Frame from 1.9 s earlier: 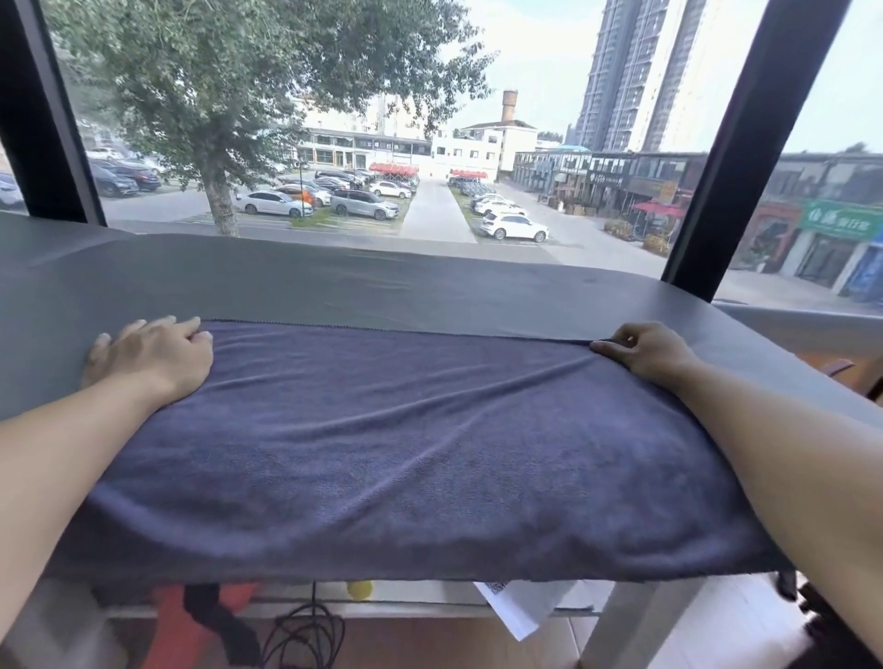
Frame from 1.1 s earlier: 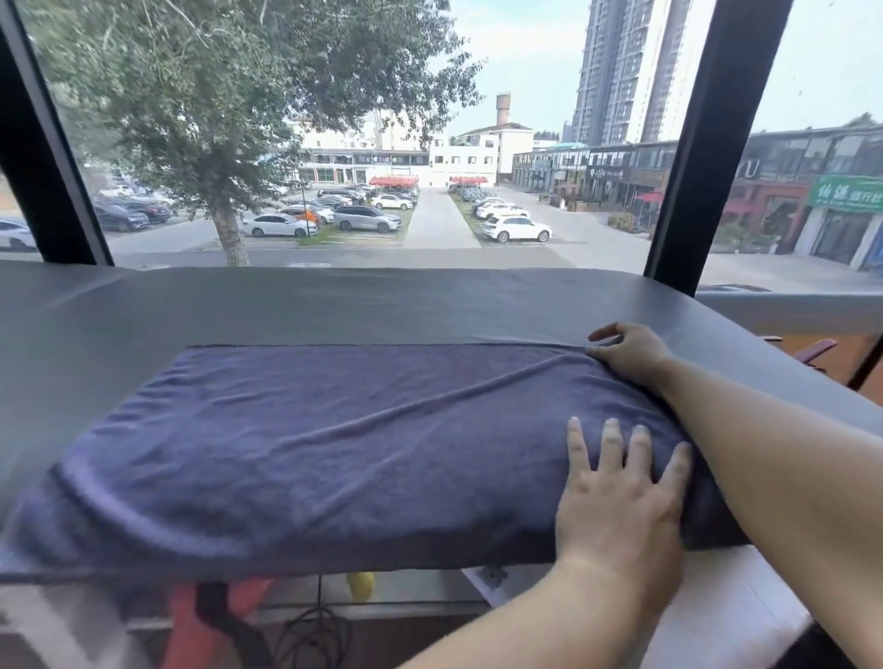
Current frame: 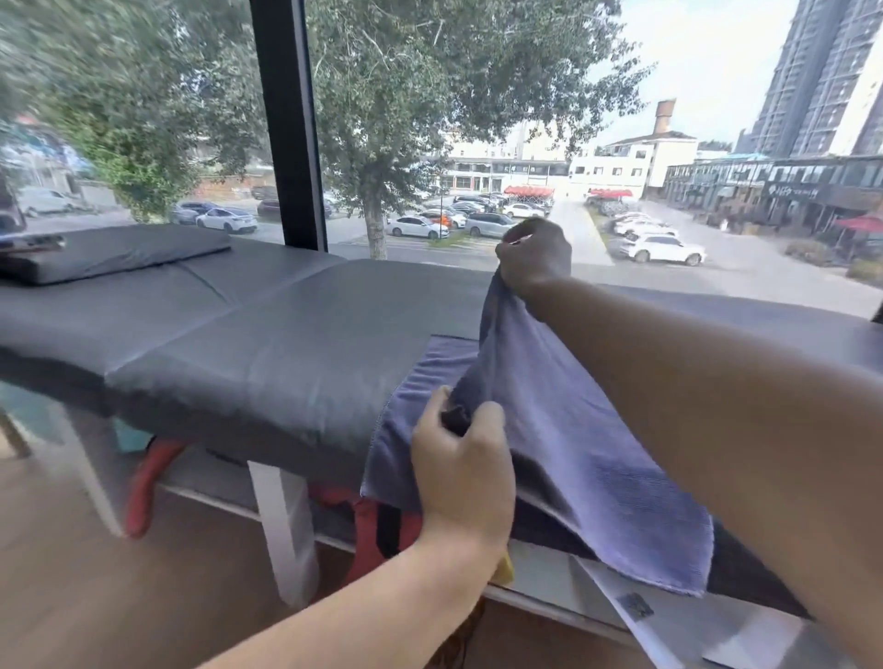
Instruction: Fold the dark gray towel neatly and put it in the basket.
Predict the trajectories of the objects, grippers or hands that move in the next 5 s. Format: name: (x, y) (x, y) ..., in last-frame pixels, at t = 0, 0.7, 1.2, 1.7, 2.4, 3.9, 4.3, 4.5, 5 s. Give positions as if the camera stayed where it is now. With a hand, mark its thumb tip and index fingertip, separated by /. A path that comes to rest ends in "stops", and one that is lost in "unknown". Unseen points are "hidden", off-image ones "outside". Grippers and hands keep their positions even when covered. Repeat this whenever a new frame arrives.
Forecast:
dark gray towel: (566, 448) (509, 473) (488, 453) (483, 451) (586, 483) (579, 471) (577, 471) (579, 470) (590, 470)
left hand: (488, 417)/(484, 430) (397, 497)/(399, 507) (358, 452)/(373, 453) (358, 464)/(362, 474) (430, 388)/(403, 384) (466, 376)/(459, 369) (458, 372)/(451, 371) (457, 369)/(453, 371) (484, 360)/(470, 373)
right hand: (505, 246)/(503, 239) (424, 348)/(430, 347) (428, 329)/(440, 335) (422, 341)/(461, 357) (646, 370)/(638, 375) (619, 363)/(624, 360) (615, 361)/(623, 364) (614, 368)/(621, 367) (615, 370)/(624, 374)

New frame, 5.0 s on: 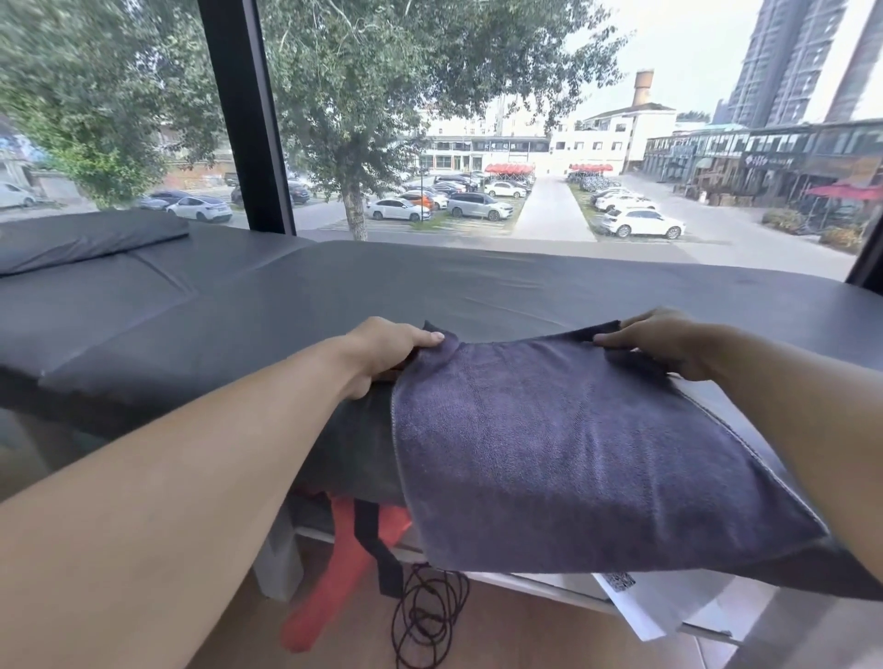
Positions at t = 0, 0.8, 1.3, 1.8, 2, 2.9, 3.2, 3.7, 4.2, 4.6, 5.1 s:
dark gray towel: (566, 448) (538, 393) (520, 244) (516, 343) (537, 381) (536, 364) (535, 368) (557, 402) (556, 401) (580, 398) (511, 411)
left hand: (452, 340)/(438, 355) (423, 270)/(393, 250) (390, 134)/(391, 132) (409, 392)/(388, 380) (397, 444)/(382, 431) (427, 338)/(431, 341) (418, 344)/(419, 358) (452, 353)/(437, 367) (493, 338)/(487, 332) (552, 412)/(504, 349) (400, 308)/(421, 318)
right hand: (590, 344)/(599, 348) (651, 263)/(649, 257) (650, 167)/(647, 156) (669, 387)/(676, 381) (726, 444)/(714, 428) (619, 350)/(618, 347) (599, 355)/(646, 372) (626, 338)/(658, 366) (634, 346)/(658, 369) (636, 332)/(658, 354) (473, 333)/(478, 330)

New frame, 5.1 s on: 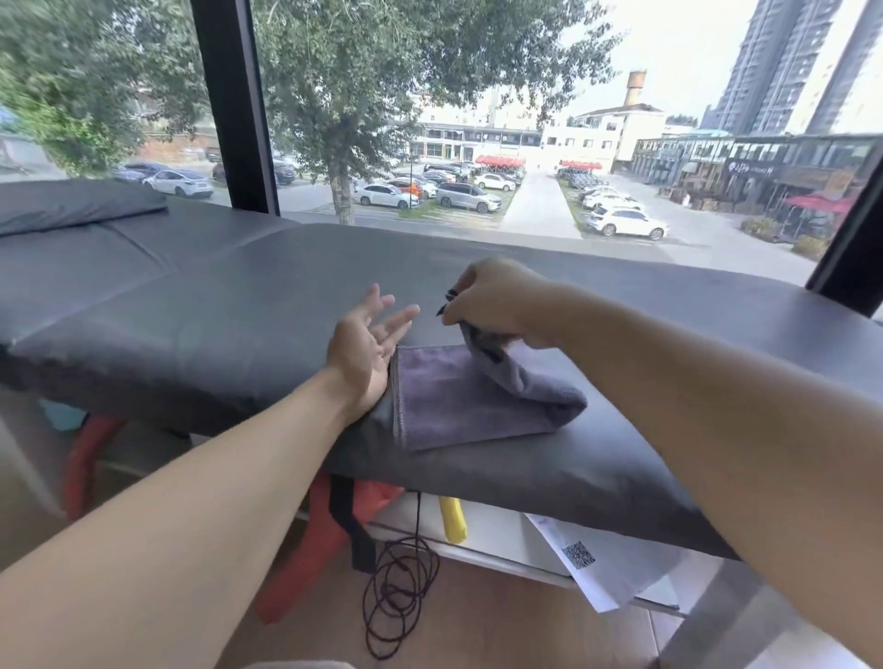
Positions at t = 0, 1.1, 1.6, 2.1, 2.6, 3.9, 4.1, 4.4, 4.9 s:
dark gray towel: (483, 393) (424, 392) (444, 376) (453, 376) (421, 398) (320, 385) (308, 395) (296, 409) (237, 469)
left hand: (380, 292)/(401, 303) (424, 325)/(423, 322) (421, 340)/(423, 322) (454, 346)/(449, 346) (430, 374)/(440, 373) (330, 382)/(350, 350) (315, 399)/(332, 397) (350, 388)/(315, 393) (316, 481)/(333, 430)
right hand: (450, 318)/(455, 316) (428, 364)/(416, 380) (401, 438)/(401, 401) (382, 453)/(401, 388) (490, 360)/(512, 351) (422, 373)/(406, 362) (437, 387)/(418, 386) (465, 397)/(409, 410) (379, 432)/(372, 354)

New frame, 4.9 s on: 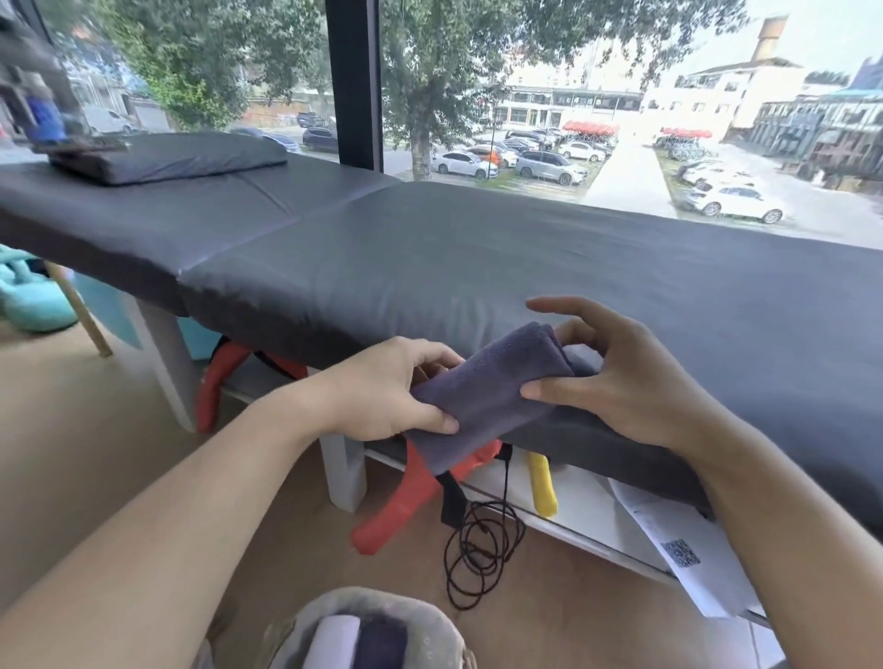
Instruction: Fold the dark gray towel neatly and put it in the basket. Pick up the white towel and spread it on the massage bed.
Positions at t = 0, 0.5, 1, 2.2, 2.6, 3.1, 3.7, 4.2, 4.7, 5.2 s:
dark gray towel: (490, 393) (335, 446) (339, 587) outside outside outside stops
fabric-lined basket: (370, 640) (370, 640) (370, 640) (370, 640) (370, 640) outside (360, 651) (350, 636) stops
left hand: (459, 429)/(474, 381) (368, 460)/(372, 426) (326, 552)/(300, 529) (333, 571)/(333, 551) (327, 567)/(331, 550) (305, 562)/(308, 546) (299, 559)/(301, 544) (175, 626)/(168, 607) outside (198, 530)/(143, 578)
right hand: (528, 388)/(524, 306) (331, 478)/(345, 415) (333, 567)/(346, 541) (446, 643)/(443, 657) outside/(433, 639) (479, 637)/(481, 643) (464, 650)/(457, 660) (350, 593)/(348, 567) outside (170, 624)/(197, 530)

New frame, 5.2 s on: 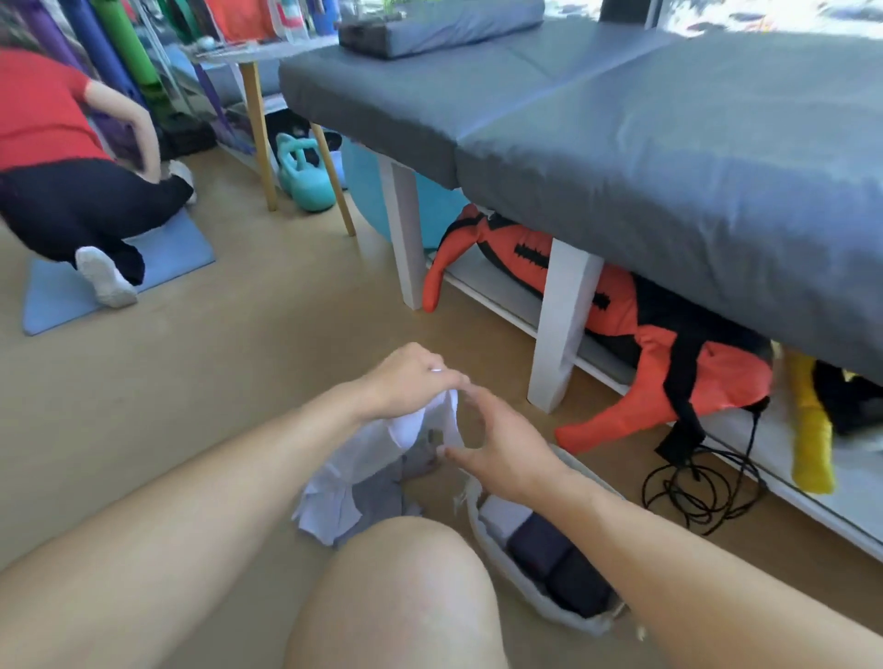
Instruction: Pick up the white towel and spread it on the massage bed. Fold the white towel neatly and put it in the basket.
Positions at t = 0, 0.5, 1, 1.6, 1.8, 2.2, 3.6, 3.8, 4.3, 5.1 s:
white towel: (370, 455) (650, 388) outside outside outside outside outside outside outside outside
left hand: (463, 377)/(431, 400) (684, 239)/(696, 213) outside unknown
right hand: (443, 443)/(459, 378) (773, 213)/(790, 252) outside outside outside outside outside outside outside outside

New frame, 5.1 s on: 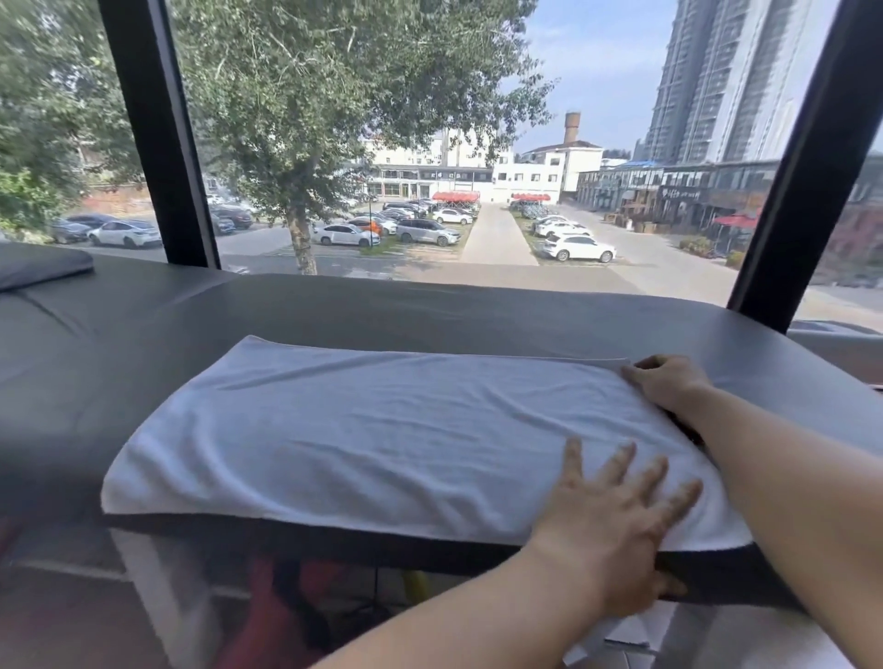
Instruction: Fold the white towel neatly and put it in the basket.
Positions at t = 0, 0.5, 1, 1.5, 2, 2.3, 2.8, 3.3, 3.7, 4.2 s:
white towel: (421, 439) (438, 438) (385, 449) (329, 458) (329, 458) (329, 456) (335, 453) (323, 457) (359, 460) (465, 497)
right hand: (619, 368)/(628, 380) (639, 361)/(650, 373) (548, 229)/(540, 233) (293, 354)/(303, 359) (296, 348)/(310, 360) (307, 347)/(323, 353) (312, 331)/(329, 351) (289, 349)/(323, 362) (319, 355)/(362, 356) (545, 382)/(554, 372)

